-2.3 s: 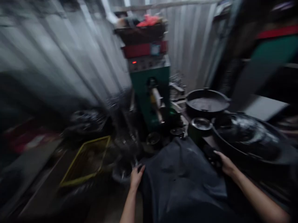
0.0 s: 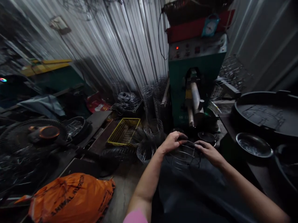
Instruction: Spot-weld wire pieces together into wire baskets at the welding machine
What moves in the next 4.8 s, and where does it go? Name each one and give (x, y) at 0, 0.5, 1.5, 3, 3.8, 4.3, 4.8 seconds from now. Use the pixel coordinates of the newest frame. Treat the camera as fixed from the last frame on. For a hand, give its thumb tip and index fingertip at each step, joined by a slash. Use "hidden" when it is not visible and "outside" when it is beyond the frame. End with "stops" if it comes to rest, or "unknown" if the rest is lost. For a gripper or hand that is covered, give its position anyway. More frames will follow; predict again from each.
round wire basket frame: (186, 155) (199, 153) (193, 157) (185, 149) (186, 147) (185, 136) (186, 135)
U-shaped wire handle: hidden hidden hidden (201, 149) (201, 144) (201, 135) (202, 133)
left hand: (186, 141)/(187, 137) (193, 152)/(192, 149) (193, 154)/(189, 147) (188, 147)/(185, 143) (191, 144)/(186, 141) (192, 136)/(187, 133) (193, 133)/(189, 131)
right hand: (194, 144)/(193, 144) (213, 149)/(210, 152) outside (209, 145)/(206, 145) (209, 141)/(206, 141) (210, 132)/(207, 133) (210, 130)/(208, 130)

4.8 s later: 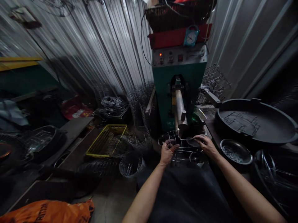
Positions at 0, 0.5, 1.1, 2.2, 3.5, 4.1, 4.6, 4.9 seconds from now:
U-shaped wire handle: (187, 143) (186, 142) (186, 142) (187, 143) (185, 139) (186, 137) stops
left hand: (178, 145)/(174, 141) (177, 143)/(173, 140) (176, 142)/(173, 139) (176, 141)/(173, 139) (175, 138)/(173, 138) (175, 136)/(172, 135) stops
right hand: (195, 140)/(193, 140) (193, 138)/(192, 138) (193, 138)/(192, 138) (184, 149)/(182, 148) (192, 141)/(191, 141) (191, 138)/(191, 139) stops

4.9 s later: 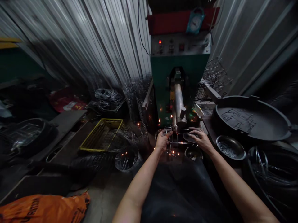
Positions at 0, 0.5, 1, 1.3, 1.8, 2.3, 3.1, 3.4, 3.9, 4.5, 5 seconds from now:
round wire basket frame: (168, 141) (170, 172) (168, 184) (171, 173) (166, 167) (165, 174) (169, 157) (171, 148) (173, 142) (174, 139) (173, 138)
U-shaped wire handle: (184, 133) (185, 137) (194, 153) (192, 145) (183, 141) (182, 159) (180, 149) (182, 143) (183, 138) (183, 134) (183, 133)
left hand: (173, 131)/(171, 131) (153, 151)/(156, 154) (153, 184)/(166, 176) (170, 192)/(168, 172) (172, 182)/(163, 164) (166, 182)/(161, 166) (174, 161)/(169, 158) (176, 153)/(171, 150) (177, 146)/(173, 145) (178, 142)/(173, 142) (178, 140)/(173, 141)
right hand: (190, 135)/(189, 135) (206, 170)/(202, 169) (205, 167)/(200, 155) (196, 158)/(194, 148) (186, 150)/(185, 142) (185, 155)/(188, 156) (180, 146)/(183, 146) (183, 140)/(185, 141) (183, 135)/(185, 136) (182, 131)/(185, 132) (182, 131)/(184, 130)

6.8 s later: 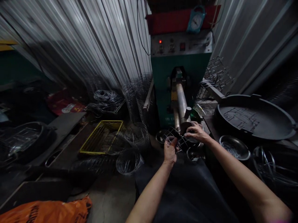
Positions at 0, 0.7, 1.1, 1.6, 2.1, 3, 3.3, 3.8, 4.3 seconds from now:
round wire basket frame: (176, 140) (176, 140) (175, 142) (173, 167) (173, 173) (179, 210) (179, 204) (183, 188) (184, 188)
U-shaped wire handle: (186, 134) (185, 133) (187, 136) (179, 133) (171, 147) (179, 148) (178, 144) (181, 135) (181, 134)
left hand: (177, 138)/(173, 139) (176, 135)/(173, 138) (176, 136)/(172, 139) (157, 156)/(160, 158) (164, 154)/(162, 143) (171, 155)/(172, 147) (170, 152)/(177, 147) (172, 141)/(179, 138) (172, 139)/(177, 137)
right hand: (183, 134)/(187, 134) (183, 132)/(185, 132) (185, 133)/(186, 128) (191, 140)/(190, 136) (171, 150)/(174, 149) (188, 153)/(183, 149) (186, 148)/(180, 141) (189, 139)/(184, 136) (188, 138)/(183, 135)

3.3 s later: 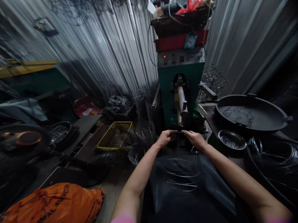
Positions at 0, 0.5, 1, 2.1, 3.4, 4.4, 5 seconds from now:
round wire basket frame: (181, 174) (184, 166) (186, 167) (186, 166) (184, 165) (182, 163) (178, 164)
U-shaped wire handle: (180, 131) (182, 126) (182, 126) (182, 126) (181, 126) (179, 126) (179, 128)
left hand: (174, 136)/(178, 132) (175, 130)/(180, 128) (175, 129)/(179, 128) (175, 129)/(180, 127) (175, 130)/(179, 128) (158, 157)/(168, 166) (163, 161)/(164, 162)
right hand: (186, 135)/(182, 131) (189, 130)/(185, 128) (189, 129)/(185, 127) (187, 128)/(184, 128) (186, 127)/(186, 129) (189, 127)/(189, 132) (190, 130)/(190, 136)

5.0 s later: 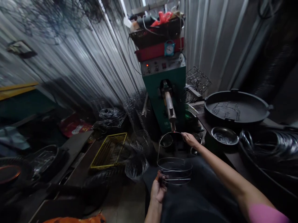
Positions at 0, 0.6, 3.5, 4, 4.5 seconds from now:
round wire basket frame: (175, 172) (164, 172) (170, 168) (167, 167) (169, 170)
U-shaped wire handle: (171, 133) (173, 149) (176, 147) (172, 147) (181, 152)
left hand: (160, 171)/(161, 171) (161, 175)/(160, 174) (162, 174)/(159, 178) (159, 165)/(156, 167) (169, 171)/(166, 172)
right hand: (182, 133)/(183, 139) (218, 161)/(216, 157) unknown

